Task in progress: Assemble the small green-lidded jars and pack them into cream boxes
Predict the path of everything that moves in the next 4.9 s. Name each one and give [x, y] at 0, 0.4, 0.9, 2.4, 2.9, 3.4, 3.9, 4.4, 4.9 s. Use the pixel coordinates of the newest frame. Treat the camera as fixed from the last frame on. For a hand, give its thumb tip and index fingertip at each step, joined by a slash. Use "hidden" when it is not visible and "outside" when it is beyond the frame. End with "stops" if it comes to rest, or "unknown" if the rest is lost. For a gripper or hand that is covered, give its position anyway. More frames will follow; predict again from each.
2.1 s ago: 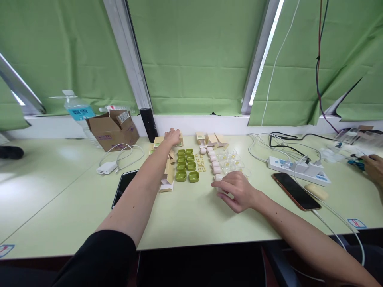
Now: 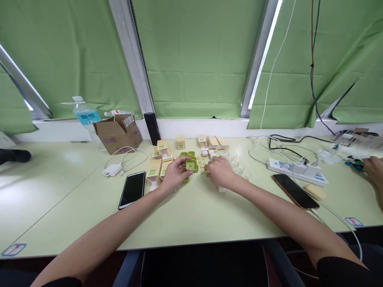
green jar lid: [191, 165] [191, 166] [192, 166] [200, 178] [199, 175] [199, 172] [199, 172] [198, 173] [197, 176]
small yellow pull ring: hidden [204, 168] [208, 159] hidden hidden hidden [194, 172] hidden hidden
left hand: [195, 172]/[191, 160] [194, 172]/[192, 160] [195, 172]/[195, 158] [200, 184]/[203, 170] [198, 180]/[203, 168] [198, 177]/[195, 168] [197, 171]/[195, 172] [194, 174]/[200, 166] [193, 177]/[199, 168]
right hand: [210, 174]/[210, 174] [208, 171]/[206, 170] [212, 162]/[208, 162] [206, 174]/[202, 180] [205, 176]/[200, 176] [201, 177]/[199, 166] [202, 178]/[199, 167] [199, 178]/[198, 175] [200, 179]/[195, 178]

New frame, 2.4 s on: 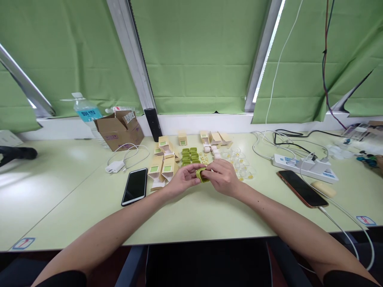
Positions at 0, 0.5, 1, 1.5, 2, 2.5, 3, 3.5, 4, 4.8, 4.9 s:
green jar lid: [202, 175] [201, 172] [201, 169] [201, 169] [200, 170] [199, 172] [199, 171] [190, 160] [190, 160] [193, 161] [194, 162]
small yellow pull ring: hidden hidden hidden [196, 169] hidden hidden hidden [187, 155] [187, 155] [189, 161] [189, 162]
white jar insert: [226, 185] [226, 185] [226, 185] [226, 185] [226, 185] [226, 185] [226, 185] [226, 185] [225, 186] [207, 163] [205, 165]
left hand: [202, 181]/[206, 167] [201, 176]/[205, 164] [200, 174]/[197, 165] [199, 167]/[197, 169] [196, 171]/[202, 163] [195, 174]/[202, 164] [196, 173]/[202, 164] [189, 161]/[190, 154] [188, 161]/[189, 153] [192, 162]/[191, 156] [193, 162]/[192, 157]
right hand: [209, 171]/[204, 177] [207, 172]/[203, 173] [204, 174]/[201, 162] [204, 174]/[201, 164] [202, 175]/[200, 172] [202, 176]/[197, 175] [203, 175]/[197, 174] [223, 160]/[222, 161] [228, 188]/[227, 180] [206, 164]/[207, 160] [205, 165]/[205, 162]

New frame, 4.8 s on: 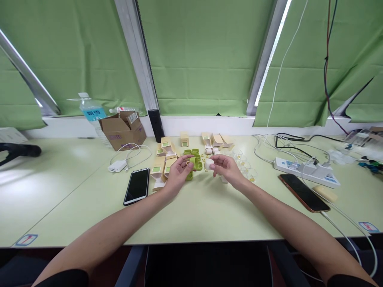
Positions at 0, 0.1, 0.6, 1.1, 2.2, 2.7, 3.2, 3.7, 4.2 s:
green jar lid: [196, 163] [197, 163] [200, 168] [200, 169] [196, 166] [198, 170] stops
white jar insert: [209, 164] [207, 166] [205, 169] [205, 170] [200, 169] [201, 173] stops
left hand: [194, 163]/[193, 157] [196, 163]/[194, 158] [200, 168]/[197, 162] [201, 171]/[200, 163] [202, 171]/[202, 160] [206, 173]/[208, 169] [207, 179]/[208, 166] [201, 172]/[204, 168] [203, 173]/[204, 172]
right hand: [209, 165]/[209, 162] [207, 167]/[207, 163] [205, 169]/[204, 168] [204, 169]/[204, 170] [199, 178]/[203, 167] [203, 178]/[200, 173] [205, 177]/[200, 170] [203, 178]/[199, 165] [203, 177]/[200, 167]

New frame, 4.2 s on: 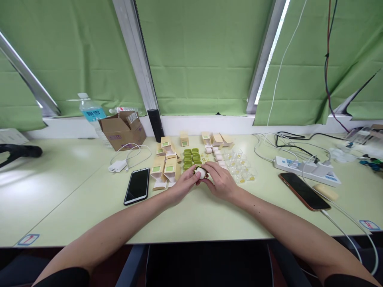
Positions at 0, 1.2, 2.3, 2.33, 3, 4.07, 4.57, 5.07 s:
green jar lid: [200, 171] [195, 158] [198, 166] [200, 167] [203, 175] [202, 184] stops
small yellow pull ring: hidden hidden hidden hidden [203, 172] [201, 181] stops
white jar insert: [200, 173] [196, 159] [203, 169] [204, 170] hidden hidden hidden hidden
clear plastic jar: [237, 179] [237, 176] [204, 181] [204, 180] [204, 181] [202, 190] stops
cream cardboard box: [166, 143] [166, 143] [166, 143] [166, 143] [166, 143] [166, 143] [168, 145] [199, 138]
left hand: [202, 172]/[204, 172] [194, 164]/[194, 153] [200, 172]/[202, 159] [200, 173]/[204, 161] [197, 172]/[201, 161] [167, 141]/[161, 135] [176, 145]/[171, 132] [202, 149]/[197, 135]
right hand: [203, 177]/[199, 166] [235, 170]/[233, 170] [205, 181]/[204, 166] [205, 181]/[204, 166] [204, 187]/[201, 170] [216, 186]/[212, 167] [217, 158]/[215, 151] [201, 156]/[198, 140]

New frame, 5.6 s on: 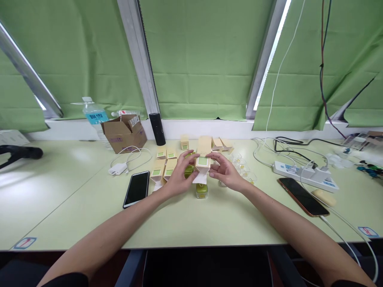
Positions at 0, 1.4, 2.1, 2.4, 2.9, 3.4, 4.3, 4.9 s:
green jar lid: [202, 189] [202, 189] [202, 189] [202, 189] [202, 187] [218, 166] [222, 163] [222, 164]
small yellow pull ring: [201, 185] [201, 185] [201, 185] [201, 185] [201, 185] [219, 162] [225, 158] [226, 159]
clear plastic jar: [202, 195] [202, 195] [202, 195] [202, 195] [201, 195] [215, 172] [218, 169] [218, 170]
cream cardboard box: [203, 158] [201, 167] [202, 166] [201, 164] [187, 161] [197, 171] [207, 185] [205, 184]
right hand: [209, 174]/[207, 159] [207, 180]/[205, 167] [205, 181]/[205, 169] [204, 182]/[202, 168] [201, 194]/[197, 172] [213, 173]/[215, 166] [219, 168]/[220, 160] [220, 168]/[220, 159]

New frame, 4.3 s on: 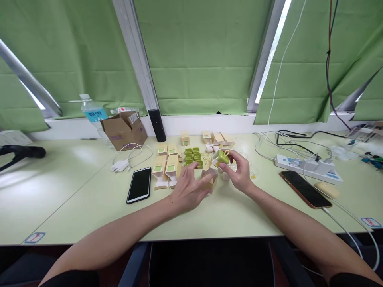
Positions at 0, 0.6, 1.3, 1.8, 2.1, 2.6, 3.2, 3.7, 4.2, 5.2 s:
green jar lid: [223, 157] [223, 159] [220, 158] [211, 171] [208, 174] [206, 176] [206, 179] [207, 179] [207, 179] hidden
small yellow pull ring: [226, 152] [228, 153] [224, 154] [212, 167] [209, 172] [206, 174] [206, 178] [206, 179] hidden hidden
clear plastic jar: [219, 163] [219, 164] [215, 164] [209, 177] hidden hidden hidden hidden hidden hidden
cream cardboard box: [209, 179] [207, 178] [208, 183] [208, 188] [207, 186] [206, 185] stops
left hand: [209, 189]/[213, 176] [204, 174]/[201, 170] [207, 176]/[202, 172] [206, 183]/[200, 177] [205, 183]/[199, 176] [206, 184]/[201, 172] [205, 184]/[201, 171] [199, 173]/[198, 171] [199, 177]/[203, 179] [198, 172]/[201, 161]
right hand: [220, 162]/[221, 154] [221, 163]/[221, 153] [220, 165]/[218, 154] [211, 179]/[209, 165] [211, 180]/[206, 169] [209, 181]/[203, 173] [212, 175]/[206, 175] [217, 166]/[218, 166] [222, 166]/[219, 177] [214, 177]/[213, 185]

